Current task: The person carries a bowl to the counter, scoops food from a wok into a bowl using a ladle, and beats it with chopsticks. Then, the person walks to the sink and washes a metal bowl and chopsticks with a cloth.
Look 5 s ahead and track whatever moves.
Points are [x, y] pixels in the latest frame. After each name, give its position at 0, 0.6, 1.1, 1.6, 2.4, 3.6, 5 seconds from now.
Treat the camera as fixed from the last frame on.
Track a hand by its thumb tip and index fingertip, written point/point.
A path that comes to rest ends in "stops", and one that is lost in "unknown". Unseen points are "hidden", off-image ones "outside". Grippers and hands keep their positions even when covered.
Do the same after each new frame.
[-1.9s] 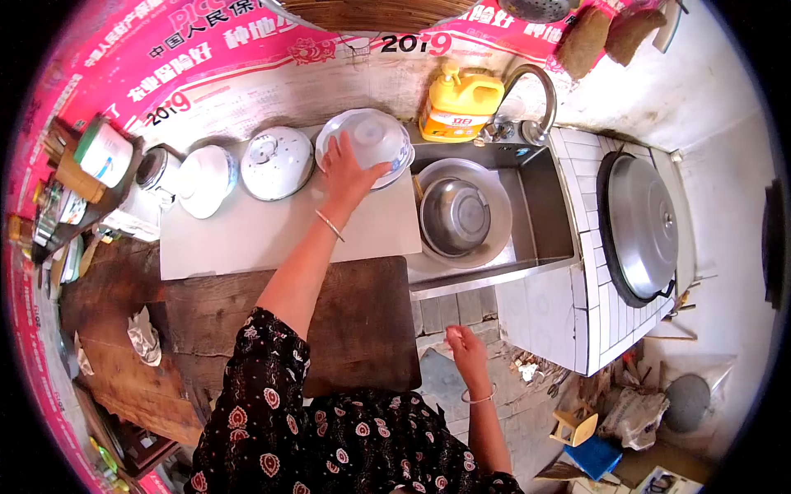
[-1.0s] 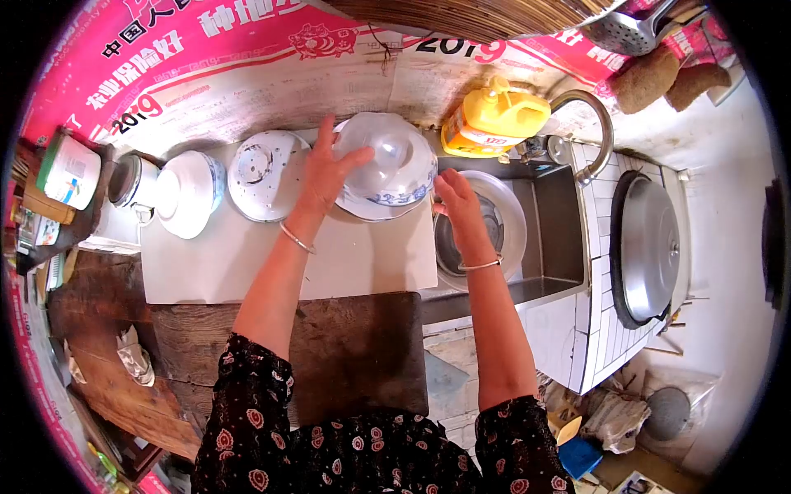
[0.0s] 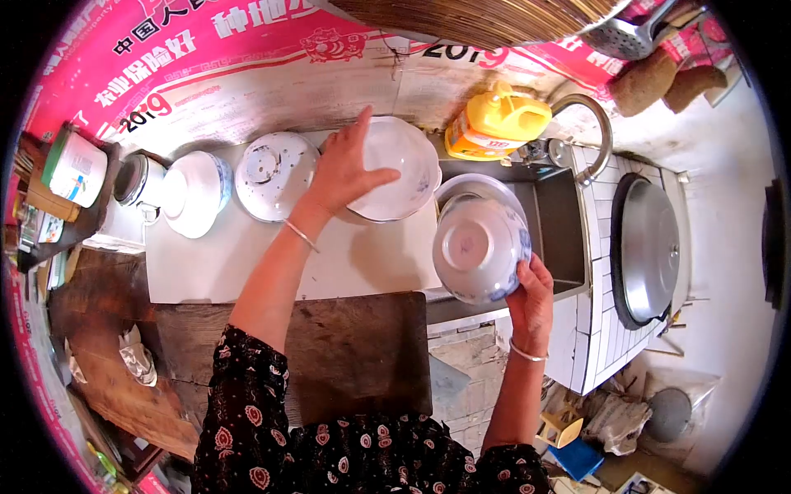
white bowl with blue pattern: [481, 249] [517, 350] [544, 471] outside outside outside outside
left hand: [390, 172]/[364, 109] [528, 378]/[522, 344] outside/[561, 485] outside outside outside outside
right hand: [524, 264]/[515, 246] [497, 402]/[503, 397] outside outside outside outside outside

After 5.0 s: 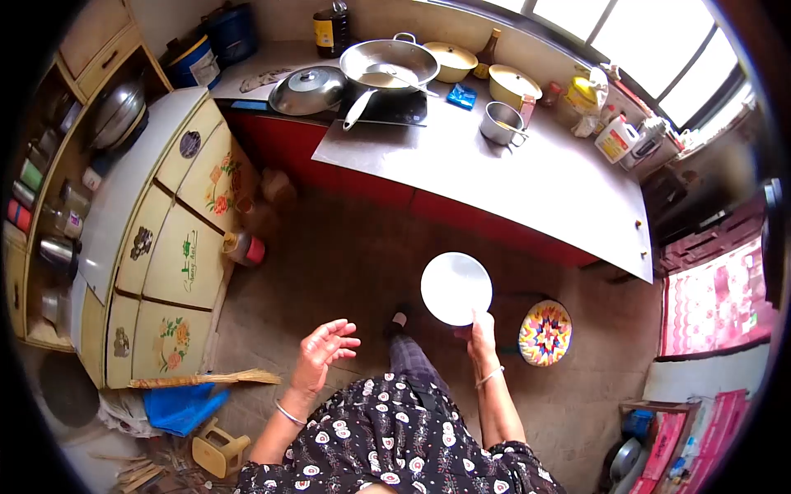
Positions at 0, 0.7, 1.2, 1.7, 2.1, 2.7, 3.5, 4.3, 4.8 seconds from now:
white bowl with blue pattern: [456, 288] [463, 179] [463, 138] stops
long-handled steel wok: [388, 65] [388, 65] [388, 65] [388, 65] [388, 67] [388, 68] [390, 59] [394, 62] [406, 67]
steel ladle: [398, 77] [398, 77] [398, 77] [391, 69] [403, 58] [397, 63] [408, 50] [435, 60] [436, 93]
left hand: [338, 338]/[346, 324] [362, 148]/[364, 154] [343, 89]/[346, 93] [373, 86]/[378, 96] [375, 82]/[384, 88] [369, 83]/[372, 82] [366, 70]/[366, 68] [367, 70]/[370, 71] [377, 73]/[380, 74]
right hand: [475, 304]/[462, 309] [479, 168]/[469, 174] [452, 102]/[459, 101] [416, 82]/[414, 78] [439, 63]/[433, 59] [438, 61]/[431, 59] [442, 61]/[436, 55] [468, 75]/[464, 71] [460, 109]/[460, 111]

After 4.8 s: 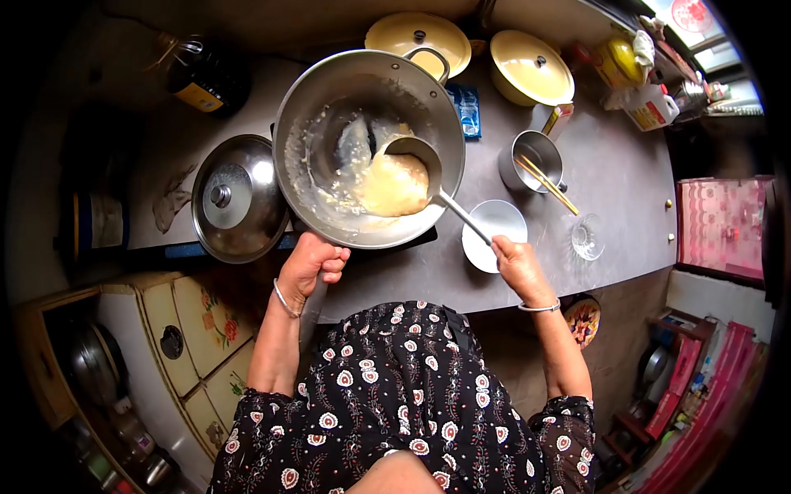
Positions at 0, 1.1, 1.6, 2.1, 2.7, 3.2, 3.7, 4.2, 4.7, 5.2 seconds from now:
long-handled steel wok: [368, 149] [403, 166] [403, 169] [403, 169] [402, 166] [395, 165] [392, 159] [394, 157] stops
steel ladle: [441, 195] [526, 264] [540, 276] [548, 287] [542, 281] [519, 231] [441, 204] [418, 193] [427, 179] [421, 175]
left hand: [341, 253]/[345, 246] [360, 259]/[363, 256] [356, 260]/[360, 258] [355, 258]/[359, 256] [353, 256]/[357, 254] [353, 257]/[355, 257] [350, 256]/[355, 250] [352, 255]/[357, 248] stops
right hand: [493, 245]/[494, 248] [530, 329]/[520, 325] [529, 341]/[532, 331] [528, 353]/[537, 342] [518, 344]/[519, 335] [519, 310]/[520, 299] [489, 268]/[491, 259] [475, 264]/[480, 248] [477, 248]/[479, 233] [473, 242]/[475, 226]

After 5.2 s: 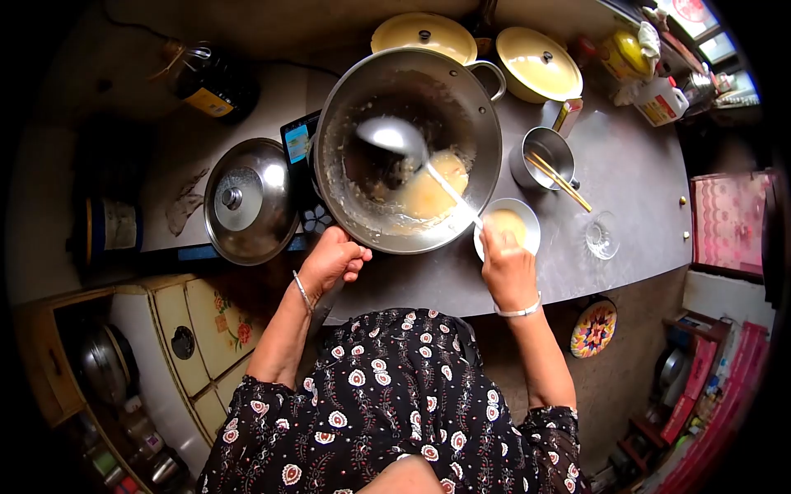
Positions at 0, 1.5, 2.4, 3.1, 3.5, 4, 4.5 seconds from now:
steel ladle: [430, 168] [430, 155] [441, 215] [478, 187] [487, 186] [441, 236] [499, 246]
right hand: [486, 238]/[488, 222] [496, 224]/[498, 202] [529, 266]/[516, 240] [532, 253]/[534, 242] [528, 245]/[532, 248] [481, 293]/[472, 299] [513, 321]/[500, 323]

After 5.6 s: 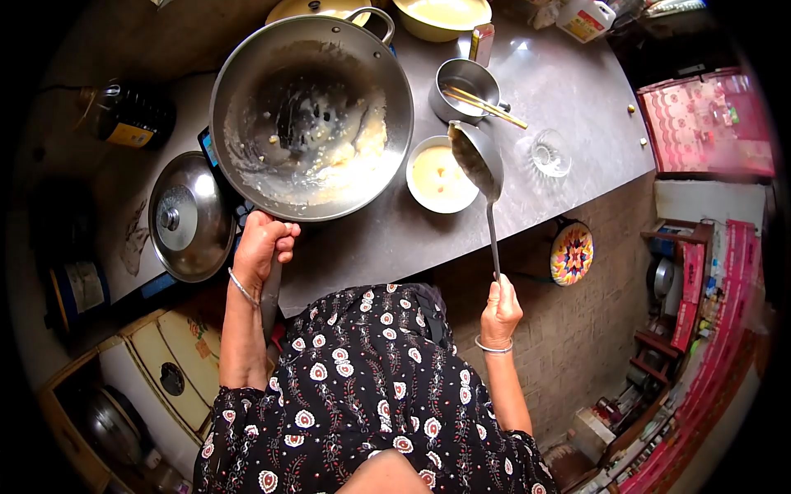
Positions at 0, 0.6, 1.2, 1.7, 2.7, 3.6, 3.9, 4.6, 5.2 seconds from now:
steel ladle: [489, 205] [483, 202] [386, 104] [378, 119] [364, 135] [362, 164] [372, 122] [390, 125] [391, 77]
right hand: [493, 282]/[500, 273] [487, 274]/[475, 274] [439, 164]/[448, 167] [444, 176]/[451, 174] [436, 190]/[438, 178] [452, 197]/[445, 175] [458, 170]/[457, 147] [461, 177]/[465, 158] [465, 125]/[474, 125]

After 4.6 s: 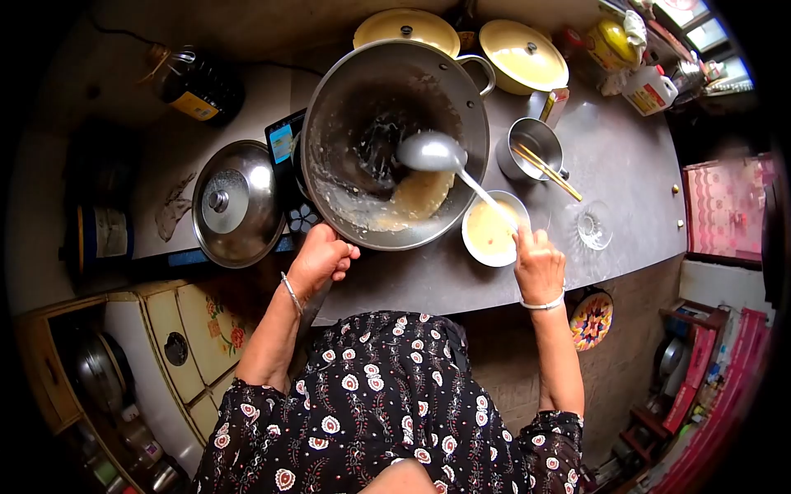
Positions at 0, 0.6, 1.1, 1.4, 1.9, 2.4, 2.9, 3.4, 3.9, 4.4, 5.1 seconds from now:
steel ladle: [463, 175] [476, 131] [483, 152] [473, 193] [434, 230] [527, 251] [533, 265] [530, 261] [490, 179] [469, 169] [444, 211]
right hand: [517, 240]/[524, 223] [532, 193]/[540, 195] [531, 219]/[539, 219] [518, 248]/[525, 257] [470, 294]/[460, 303] [527, 327]/[526, 323] [527, 338]/[531, 333] [523, 329]/[517, 329] [521, 250]/[525, 257] [502, 242]/[507, 247] [499, 271]/[507, 268]

